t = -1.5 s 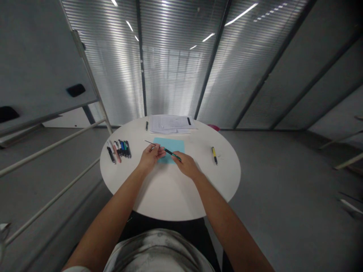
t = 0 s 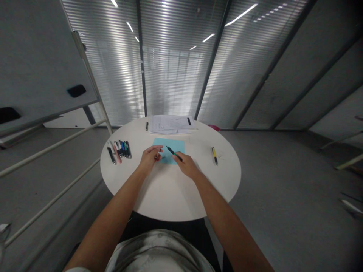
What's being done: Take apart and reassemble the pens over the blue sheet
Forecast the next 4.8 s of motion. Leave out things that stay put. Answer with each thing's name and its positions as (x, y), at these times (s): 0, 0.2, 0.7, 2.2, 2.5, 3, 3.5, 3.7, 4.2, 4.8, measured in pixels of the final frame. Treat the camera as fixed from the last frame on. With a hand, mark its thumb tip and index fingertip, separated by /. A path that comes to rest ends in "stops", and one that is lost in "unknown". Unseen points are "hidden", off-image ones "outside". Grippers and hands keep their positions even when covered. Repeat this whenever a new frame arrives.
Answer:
left hand: (161, 149)/(162, 147) (156, 148)/(157, 148) (163, 161)/(165, 157) (166, 160)/(166, 160) (166, 157)/(166, 157) (161, 149)/(162, 147) stops

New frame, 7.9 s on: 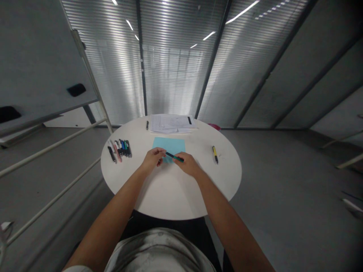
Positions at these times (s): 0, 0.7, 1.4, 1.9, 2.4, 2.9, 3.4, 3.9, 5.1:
small pen tip cone: hidden hidden (155, 155) (156, 155) (159, 149) (163, 150) (164, 152) (164, 152) hidden
left hand: (166, 152)/(166, 152) (167, 153)/(166, 151) (157, 157)/(157, 152) (156, 157)/(156, 155) (160, 149)/(159, 149) (163, 150)/(163, 150) stops

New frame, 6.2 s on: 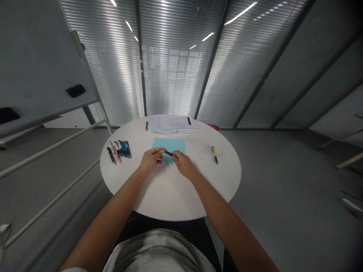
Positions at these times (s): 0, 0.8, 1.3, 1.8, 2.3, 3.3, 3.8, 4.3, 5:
right hand: (172, 157)/(170, 155) (171, 160)/(171, 157) (172, 158)/(171, 158) (172, 160)/(172, 160) (172, 159)/(172, 162) (171, 159)/(172, 159) (170, 160)/(173, 157) (172, 158)/(172, 159) (172, 159)/(171, 161)

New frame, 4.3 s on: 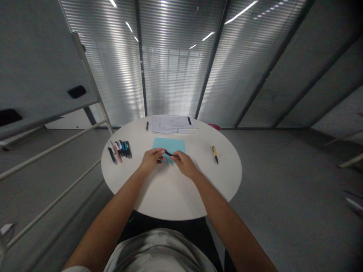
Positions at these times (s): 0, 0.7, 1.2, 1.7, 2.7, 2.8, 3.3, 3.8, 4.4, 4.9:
green pen with black grip: (172, 155) (172, 156) (172, 151) (178, 144) (190, 151) (190, 151) (192, 145) (189, 147) stops
left hand: (165, 152)/(166, 151) (164, 150)/(165, 151) (162, 148)/(161, 148) (164, 155)/(164, 148) (161, 161)/(163, 158) stops
right hand: (172, 158)/(172, 159) (172, 159)/(171, 160) (183, 149)/(178, 150) (190, 134)/(180, 142) (205, 144)/(198, 150) (205, 142)/(198, 149) (202, 140)/(188, 142) (182, 147)/(180, 149) (181, 147)/(180, 153) (188, 142)/(181, 144)

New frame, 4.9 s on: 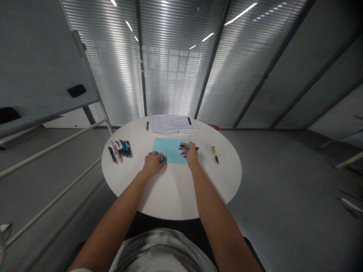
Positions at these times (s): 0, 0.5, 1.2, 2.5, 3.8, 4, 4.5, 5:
green pen with black grip: (188, 147) (183, 144) (181, 141) (211, 148) (212, 153) stops
right hand: (189, 142)/(182, 144) (191, 140)/(181, 142) (191, 140)/(181, 141) (210, 151)/(213, 147) (199, 150)/(199, 145) (186, 156)/(184, 154) stops

